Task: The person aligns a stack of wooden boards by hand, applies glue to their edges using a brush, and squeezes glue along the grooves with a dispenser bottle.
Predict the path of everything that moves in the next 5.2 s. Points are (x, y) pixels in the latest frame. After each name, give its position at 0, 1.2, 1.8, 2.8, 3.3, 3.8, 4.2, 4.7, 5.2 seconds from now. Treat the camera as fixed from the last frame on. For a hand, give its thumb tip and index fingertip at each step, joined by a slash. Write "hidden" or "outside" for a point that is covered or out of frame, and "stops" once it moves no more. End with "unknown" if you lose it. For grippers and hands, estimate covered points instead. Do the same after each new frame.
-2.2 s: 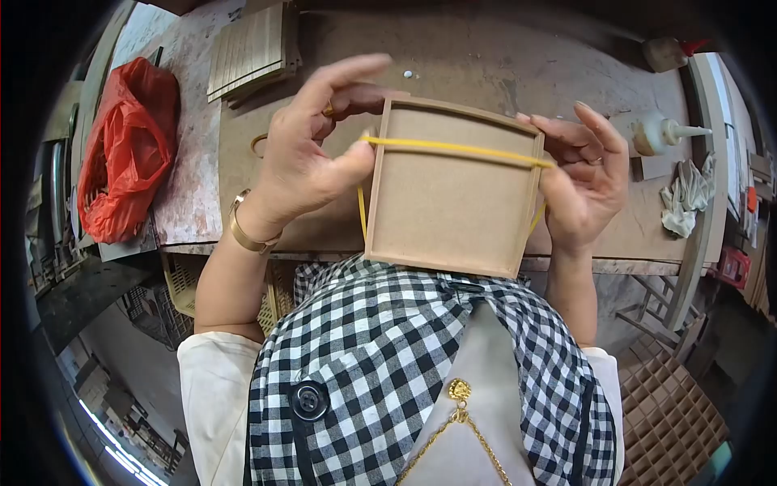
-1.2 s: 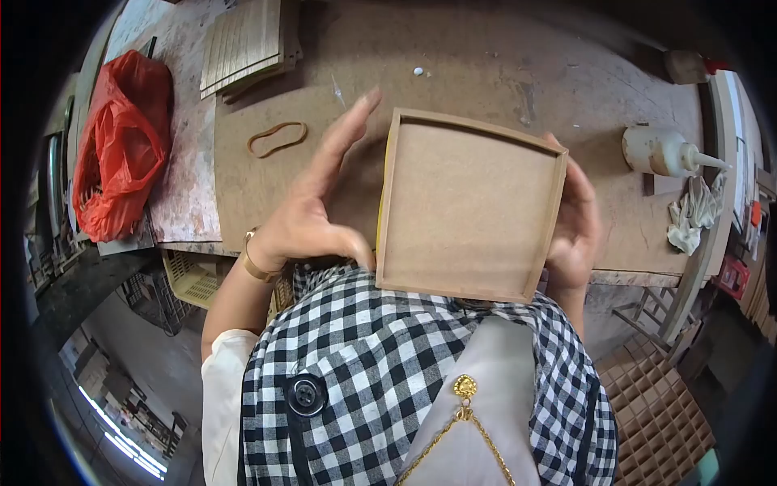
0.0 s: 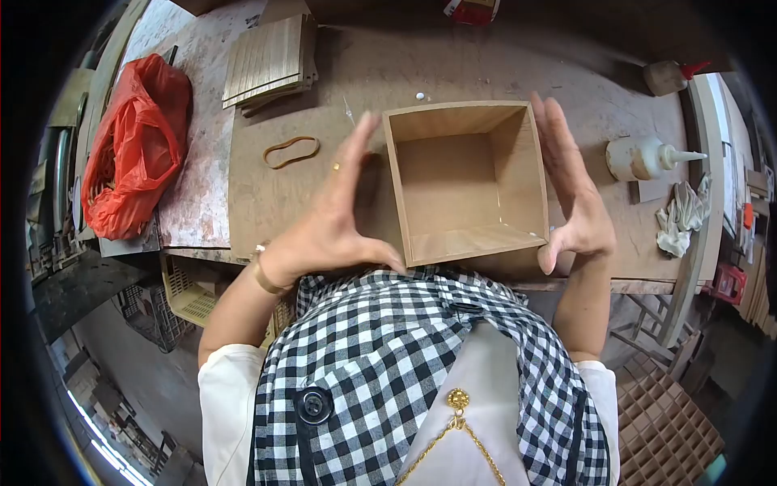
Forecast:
open wooden box: (467, 182) (455, 196) (459, 190) (456, 180) stops
brown rubber band: (291, 152) (291, 152) (291, 152) (363, 220) (307, 181) (273, 158) (255, 145) stops
tan rubber band: hidden hidden hidden hidden hidden hidden hidden (90, 156) (416, 310)
left hand: (399, 240)/(365, 118) (386, 233)/(398, 128) (373, 232)/(363, 119) (334, 239)/(336, 240) (267, 210)/(264, 174) (233, 166)/(230, 144) (92, 179)/(92, 173) (87, 168)/(90, 158) (388, 256)/(409, 260)
right hand: (524, 257)/(548, 114) (502, 254)/(535, 137) (493, 262)/(533, 142) (425, 305)/(453, 179) (618, 241)/(635, 210) (617, 204)/(618, 185) (582, 186)/(574, 171) (626, 188)/(620, 169) (414, 279)/(418, 175)

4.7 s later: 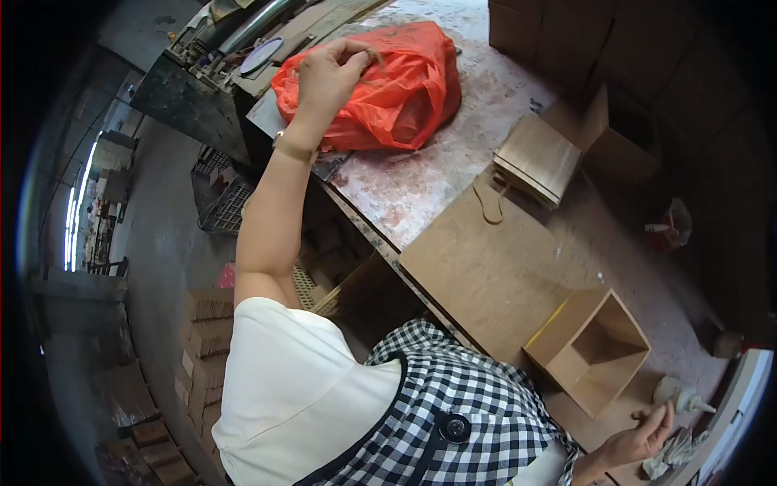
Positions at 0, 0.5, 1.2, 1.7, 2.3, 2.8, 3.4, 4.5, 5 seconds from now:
open wooden box: (589, 349) (589, 349) (589, 349) (589, 349) (585, 357) (563, 360) (670, 276) (583, 108) (578, 115)
tan rubber band: (374, 56) (574, 408) (567, 386) (600, 362) (621, 316) hidden hidden hidden hidden
left hand: (363, 61)/(371, 57) (574, 374)/(594, 384) (523, 328)/(568, 307) (574, 320)/(628, 288) (587, 289)/(604, 286) (550, 379)/(577, 365) (617, 322)/(619, 319) (561, 118)/(565, 96) (539, 148)/(543, 124)
right hand: (660, 408)/(664, 395) (583, 393)/(633, 355) (605, 433)/(637, 415) (630, 385)/(663, 342) (640, 357)/(657, 338) (617, 390)/(622, 378) (613, 390)/(619, 380) (611, 383)/(615, 373) (612, 384)/(616, 374)

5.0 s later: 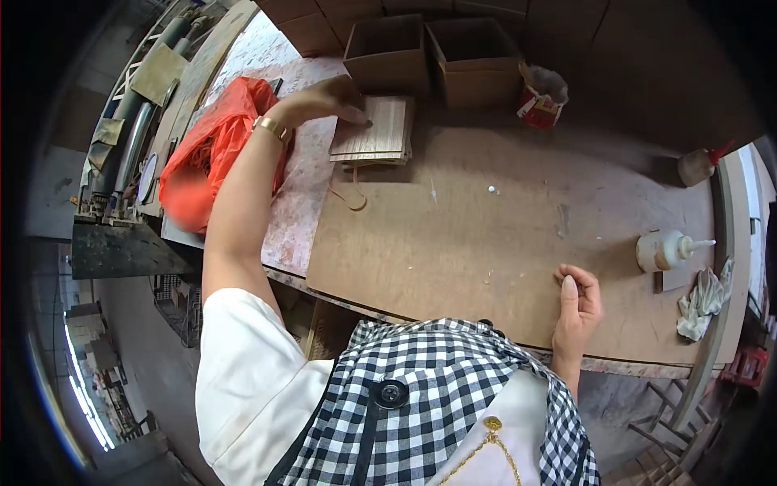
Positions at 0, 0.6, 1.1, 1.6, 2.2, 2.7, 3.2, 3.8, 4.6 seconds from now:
stack of grooved wooden boards: (373, 131) (385, 157) (382, 182) (405, 278) (406, 276) (375, 251) (382, 247) (381, 240) (401, 281)
left hand: (360, 120)/(360, 96) (366, 162)/(364, 141) (370, 236)/(355, 167) (401, 301)/(394, 255) (401, 296)/(393, 254) (370, 283)/(365, 249) (376, 281)/(370, 246) (374, 279)/(370, 240) (398, 298)/(389, 255)
right hand: (568, 283)/(567, 271) (568, 282)/(566, 272) (567, 288)/(565, 276) (520, 205)/(503, 185) (552, 223)/(534, 201) (656, 388)/(656, 371) (643, 352)/(643, 333) (643, 361)/(642, 344) (695, 301)/(707, 302)

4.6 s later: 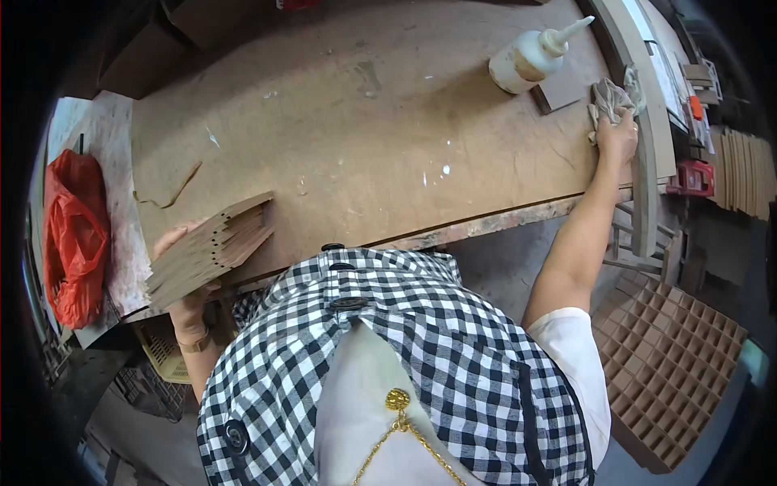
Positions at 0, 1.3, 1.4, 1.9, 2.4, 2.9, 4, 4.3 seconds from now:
stack of grooved wooden boards: (212, 249) (212, 259) (214, 257) (204, 191) (251, 147) (243, 139) (224, 114) (267, 121)
white cloth rag: (616, 102) (248, 86) (269, 90) (644, 169) (597, 138) stops
left hand: (215, 269)/(185, 232) (219, 273)/(191, 236) (220, 272)/(192, 237) (218, 234)/(186, 197) (250, 193)/(220, 112) (175, 163)/(202, 104) (216, 183)/(207, 113) (168, 155)/(162, 98)
right hand: (603, 116)/(620, 114) (193, 151)/(194, 137) (221, 158)/(223, 146) (692, 168)/(688, 167) (312, 198)/(346, 36) (244, 200)/(283, 88) (281, 162)/(294, 38) (307, 175)/(271, 65)

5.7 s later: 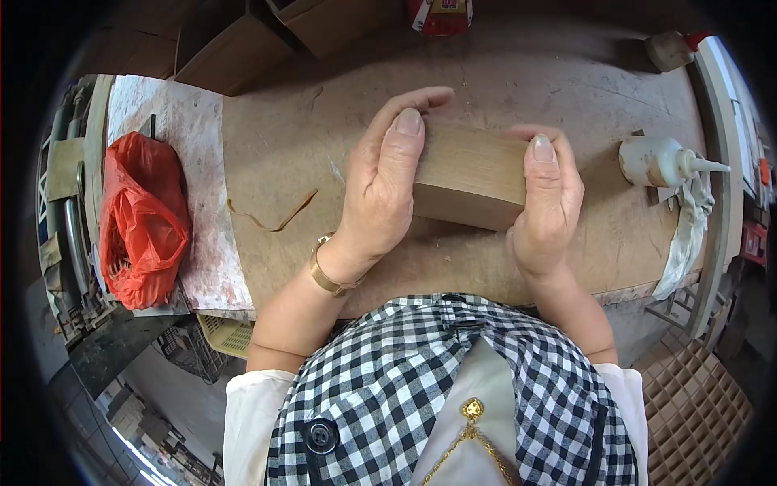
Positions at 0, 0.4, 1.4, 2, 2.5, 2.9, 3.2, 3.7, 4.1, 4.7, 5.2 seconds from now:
stack of grooved wooden boards: (471, 174) (486, 189) (488, 178) (478, 169) (480, 163) (475, 164) (474, 164) (473, 164) (475, 161) stops
left hand: (413, 116)/(444, 95) (427, 142)/(451, 114) (420, 127)/(446, 101) (412, 125)/(442, 94) (423, 119)/(446, 90) (418, 114)/(443, 90) (410, 116)/(442, 91) (417, 110)/(455, 99) (420, 104)/(453, 94) stops
right hand: (543, 148)/(507, 129) (560, 145)/(526, 142) (561, 138)/(526, 142) (550, 135)/(524, 129) (549, 128)/(522, 123) (549, 125)/(523, 117) (545, 126)/(520, 118) (546, 124)/(521, 117) (544, 123)/(520, 115) (543, 118)/(519, 114) (546, 116)/(522, 112)

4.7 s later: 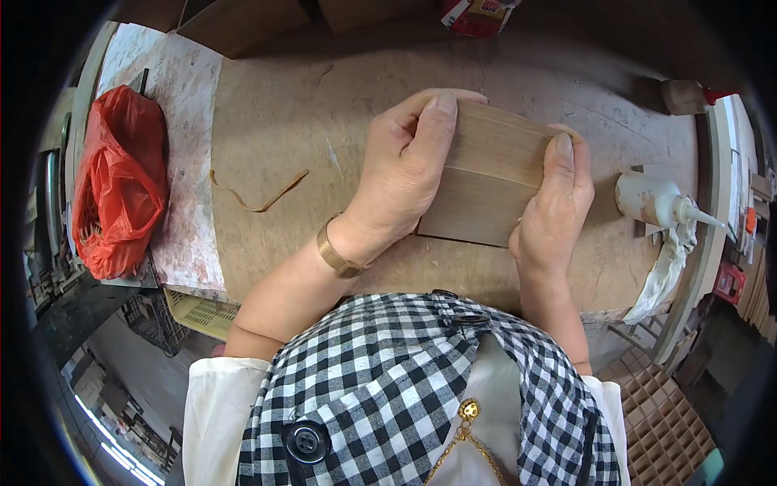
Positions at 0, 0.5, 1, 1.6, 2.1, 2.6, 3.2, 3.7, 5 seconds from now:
left hand: (452, 103)/(479, 107) (450, 108)/(477, 106) (443, 127)/(464, 117) (441, 119)/(450, 149) (427, 94)/(468, 120) (450, 96)/(476, 118) (433, 116)/(456, 104) (431, 112)/(457, 101) (459, 106)/(479, 113)

